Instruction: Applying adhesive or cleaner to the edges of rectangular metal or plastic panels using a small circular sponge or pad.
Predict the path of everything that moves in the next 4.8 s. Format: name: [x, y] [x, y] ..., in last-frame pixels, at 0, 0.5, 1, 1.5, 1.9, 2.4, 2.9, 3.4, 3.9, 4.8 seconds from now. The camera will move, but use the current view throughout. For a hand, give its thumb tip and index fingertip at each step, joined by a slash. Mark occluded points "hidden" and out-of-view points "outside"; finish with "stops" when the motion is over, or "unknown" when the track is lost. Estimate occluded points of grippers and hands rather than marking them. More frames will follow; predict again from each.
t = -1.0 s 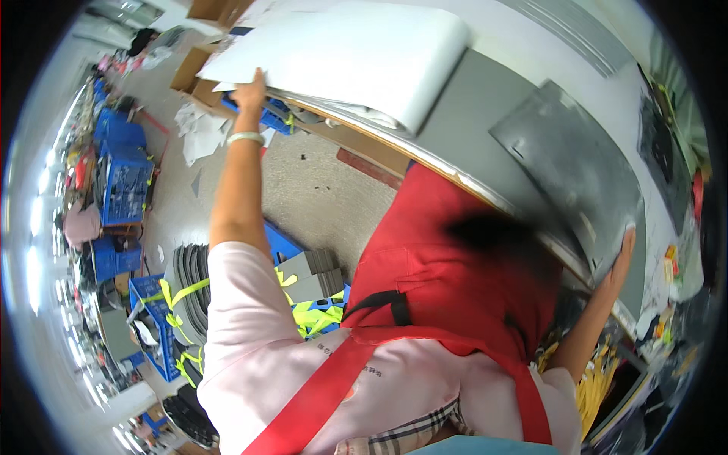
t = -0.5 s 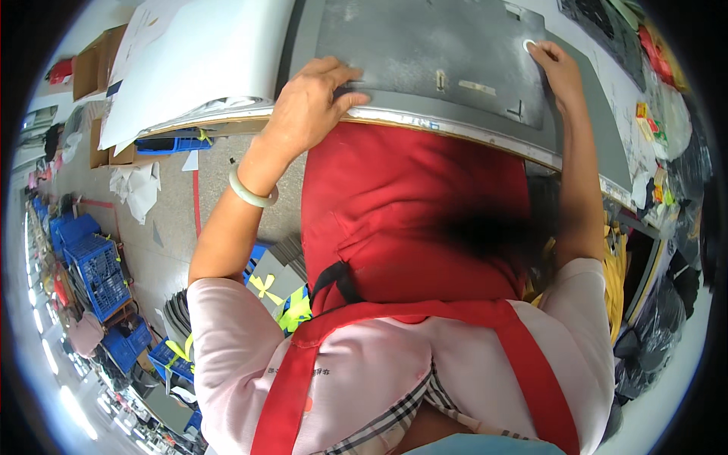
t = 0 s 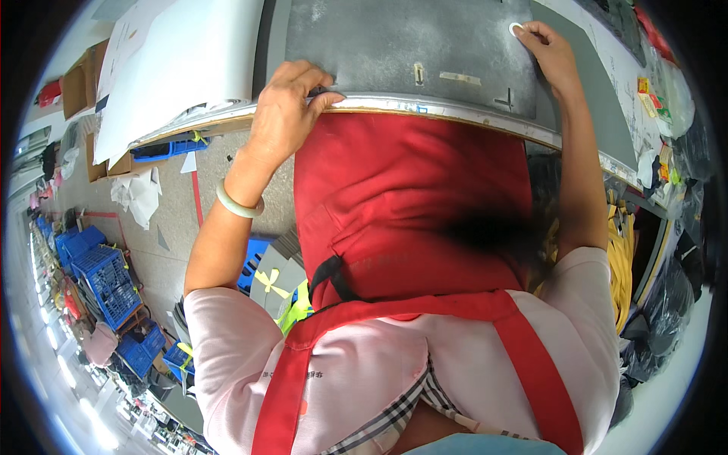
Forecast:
small round white pad: [515, 28] [517, 32] [509, 30] [509, 30] [519, 32] [529, 36] [497, 100] [512, 95] [504, 7] outside
left hand: [337, 98]/[323, 84] [341, 95]/[326, 86] [333, 97]/[320, 87] [337, 96]/[322, 85] [420, 81]/[417, 72] [448, 58]/[452, 44] [445, 54]/[447, 36] [446, 53]/[448, 33] [442, 58]/[449, 40] [444, 57]/[452, 39]
right hand: [516, 31]/[520, 37] [517, 33]/[522, 40] [511, 32]/[523, 40] [510, 33]/[523, 37] [515, 32]/[521, 33] [529, 39]/[530, 40] [500, 101]/[504, 96] [509, 97]/[513, 93] [506, 7]/[510, 10] outside

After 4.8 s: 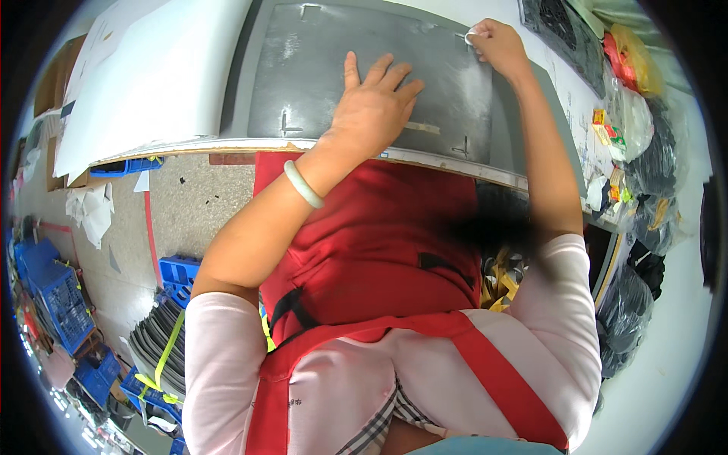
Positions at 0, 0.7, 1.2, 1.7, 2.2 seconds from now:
small round white pad: [470, 38] [310, 4] [317, 7] [297, 107] [296, 124]
left hand: [408, 99]/[418, 82] [418, 103]/[424, 79] [416, 108]/[418, 87] [423, 110]/[424, 82] [426, 114]/[428, 79]
right hand: [466, 36]/[471, 37] [308, 2]/[318, 0] outside/[321, 2] [292, 101]/[298, 100] [297, 124]/[304, 120]

